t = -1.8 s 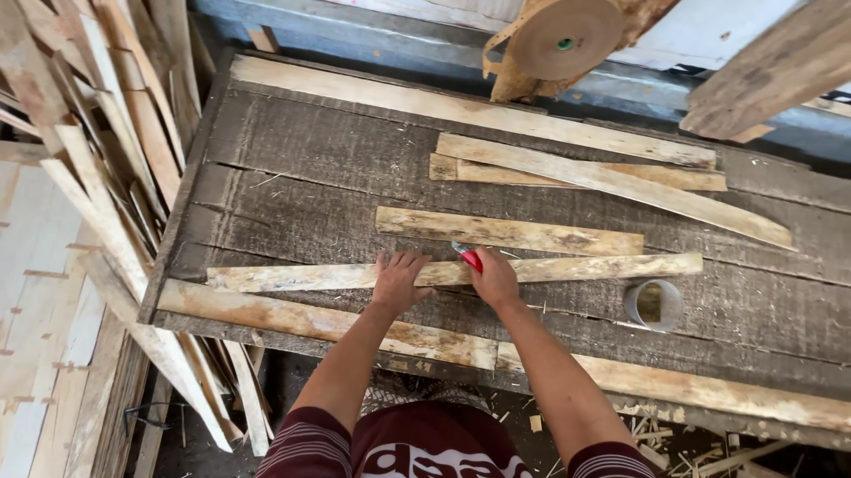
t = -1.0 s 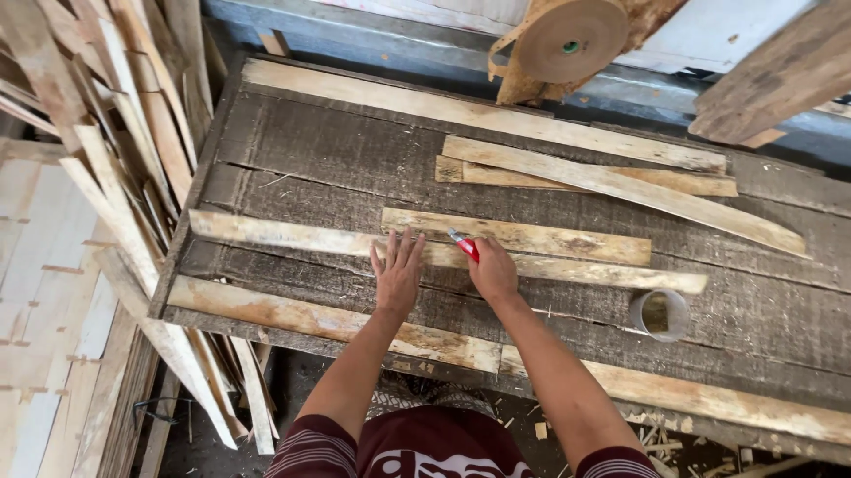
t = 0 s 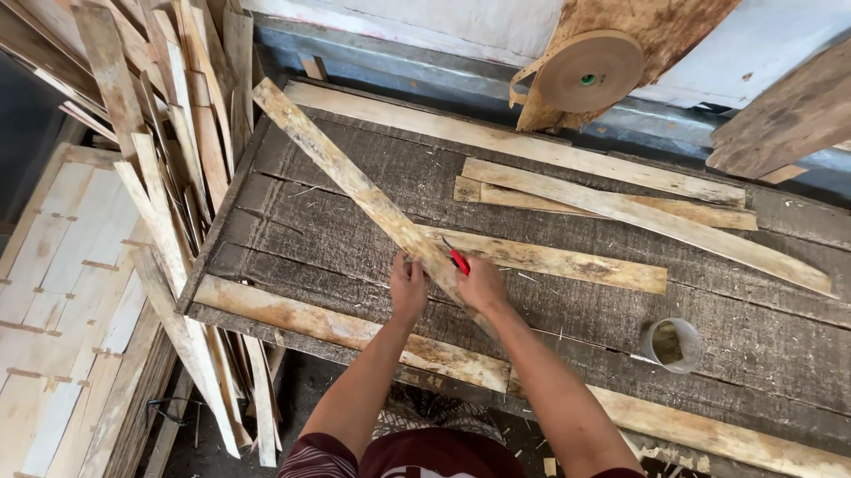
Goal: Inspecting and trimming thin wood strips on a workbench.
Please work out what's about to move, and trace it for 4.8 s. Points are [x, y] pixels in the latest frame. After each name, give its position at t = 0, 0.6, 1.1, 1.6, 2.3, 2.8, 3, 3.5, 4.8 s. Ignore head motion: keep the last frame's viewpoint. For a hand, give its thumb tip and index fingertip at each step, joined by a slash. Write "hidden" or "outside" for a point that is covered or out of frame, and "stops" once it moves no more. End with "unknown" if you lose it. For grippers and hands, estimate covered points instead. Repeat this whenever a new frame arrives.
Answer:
mottled wood strip: [412, 242] [387, 246] [333, 224] [338, 282] [347, 254] [346, 253] [346, 251] stops
red utility knife: [459, 260] [421, 267] [377, 266] [421, 290] [413, 251] [396, 236] [397, 238] [399, 242] [369, 243]
left hand: [418, 257]/[414, 248] [372, 241]/[367, 228] [351, 224]/[314, 198] [347, 299]/[317, 279] [361, 264]/[350, 236] [356, 264]/[348, 238] [356, 261]/[348, 237] [355, 259]/[346, 235] [344, 260]/[347, 235]
right hand: [458, 271]/[461, 267] [417, 276]/[415, 268] [359, 258]/[355, 258] [408, 286]/[407, 288] [406, 252]/[410, 244] [392, 242]/[399, 226] [394, 243]/[401, 228] [395, 247]/[401, 234] [363, 247]/[366, 232]

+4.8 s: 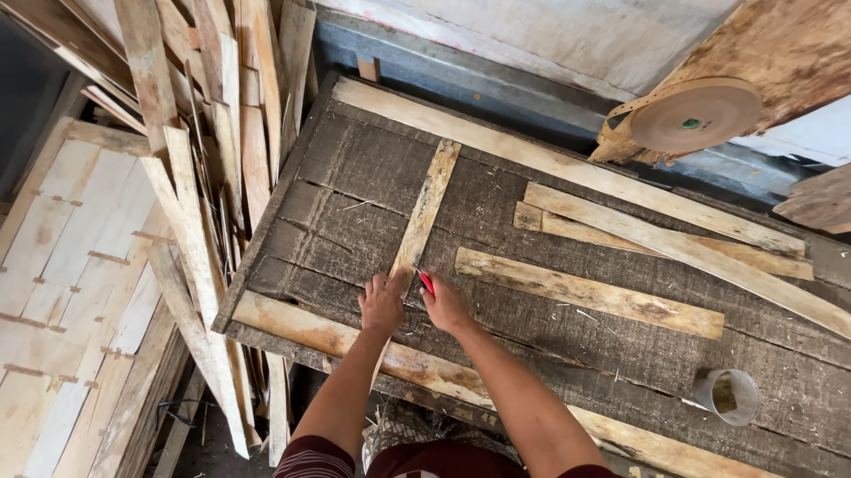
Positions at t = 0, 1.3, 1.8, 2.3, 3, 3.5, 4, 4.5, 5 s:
mottled wood strip: [398, 283] [383, 311] stops
red utility knife: [427, 283] [409, 296] [400, 312] [384, 330] stops
left hand: [397, 298]/[400, 270] [384, 338]/[361, 310] [369, 335]/[323, 304] stops
right hand: [421, 288]/[423, 271] [405, 304]/[404, 281] [402, 324]/[406, 311] [390, 339]/[383, 325] stops

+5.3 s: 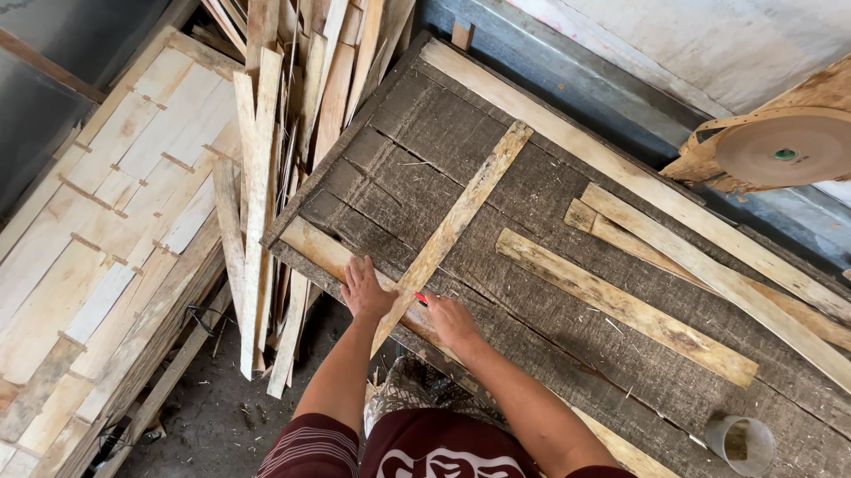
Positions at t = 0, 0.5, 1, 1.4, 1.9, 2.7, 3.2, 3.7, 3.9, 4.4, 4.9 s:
mottled wood strip: [420, 271] [420, 271] [420, 271] [419, 271] [420, 271] [422, 270] [426, 276] [448, 276] [467, 269] [514, 274] [523, 267]
red utility knife: [422, 299] [425, 302] [432, 301] [414, 293] [410, 294] [461, 307] [497, 308] [493, 308] [503, 323] [569, 348] [577, 327]
left hand: [399, 295]/[364, 255] [397, 294]/[362, 255] [397, 295]/[363, 256] [398, 295]/[362, 255] [400, 295]/[363, 256] [399, 294]/[373, 260] [423, 307]/[402, 280] [447, 293]/[449, 263] [479, 286]/[488, 258] [530, 293]/[545, 272] [527, 302]/[539, 277]
right hand: [438, 305]/[430, 292] [435, 305]/[431, 294] [444, 310]/[438, 298] [423, 300]/[420, 287] [424, 302]/[419, 287] [462, 316]/[465, 306] [496, 319]/[502, 307] [484, 329]/[501, 299] [504, 334]/[511, 317] [562, 352]/[564, 350] [572, 338]/[585, 319]

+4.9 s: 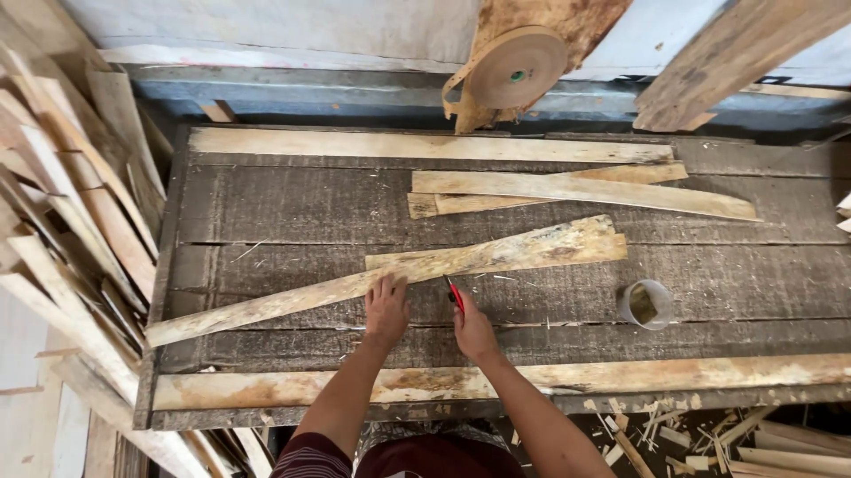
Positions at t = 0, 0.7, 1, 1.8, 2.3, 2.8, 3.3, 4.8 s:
red utility knife: [456, 297] [429, 274] [427, 272] [422, 275] [427, 289] [428, 296] [423, 273] [423, 276]
right hand: [457, 309]/[459, 286] [432, 286]/[434, 261] [431, 290]/[433, 260] [427, 296]/[431, 263] [431, 310]/[434, 277] [432, 311]/[434, 283] [427, 290]/[430, 263] [425, 292]/[430, 263]

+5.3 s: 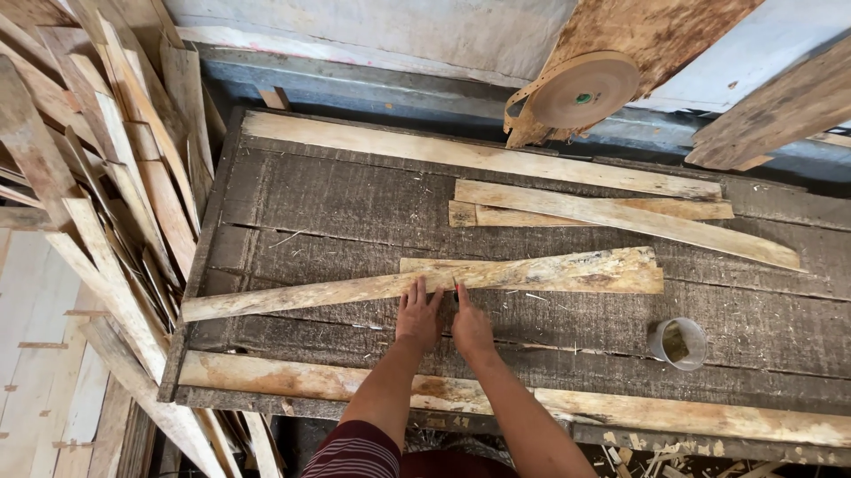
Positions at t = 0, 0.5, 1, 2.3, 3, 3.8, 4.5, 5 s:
mottled wood strip: [420, 281] [417, 281] [422, 282] [593, 245] [566, 301] [515, 279] [429, 270] [260, 257]
pale wood strip piece: hidden hidden hidden [321, 290] [334, 299] [360, 311] stops
red utility knife: [457, 295] [460, 312] [463, 347] stops
left hand: [435, 323]/[439, 284] [440, 320]/[439, 285] [436, 320]/[440, 286] [437, 317]/[439, 283] [370, 303]/[386, 277] [421, 300]/[424, 300] [396, 304]/[402, 302] [241, 288]/[247, 286]
right hand: [460, 314]/[466, 281] [463, 333]/[469, 298] [479, 290]/[486, 269] [493, 286]/[481, 260] [486, 297]/[489, 263] [507, 304]/[511, 308] [426, 299]/[425, 294] [262, 286]/[273, 270]

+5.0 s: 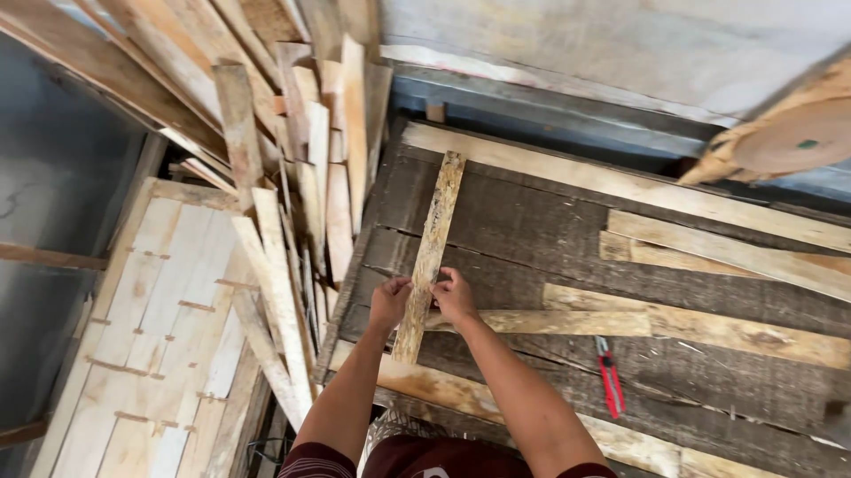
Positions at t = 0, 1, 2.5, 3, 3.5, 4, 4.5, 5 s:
mottled wood strip: [429, 256] [391, 249] [391, 249] [393, 246] [391, 241] [407, 255] stops
pale wood strip piece: [539, 321] [539, 321] [539, 321] [539, 321] [539, 321] [540, 344] [550, 345] [550, 355]
red utility knife: [610, 378] [610, 378] [610, 378] [610, 378] [610, 378] [610, 378] [643, 386] [646, 398]
left hand: [412, 284]/[414, 282] [370, 278]/[366, 273] [370, 292]/[365, 283] [371, 291]/[366, 281] [381, 287]/[373, 282] [531, 355]/[535, 325] [569, 359]/[569, 329] [565, 364]/[567, 338]
right hand: [429, 285]/[437, 270] [390, 277]/[400, 260] [389, 283]/[398, 258] [388, 283]/[399, 256] [409, 288]/[420, 259] [615, 362]/[622, 349] [669, 415]/[685, 398] [688, 436]/[695, 416]

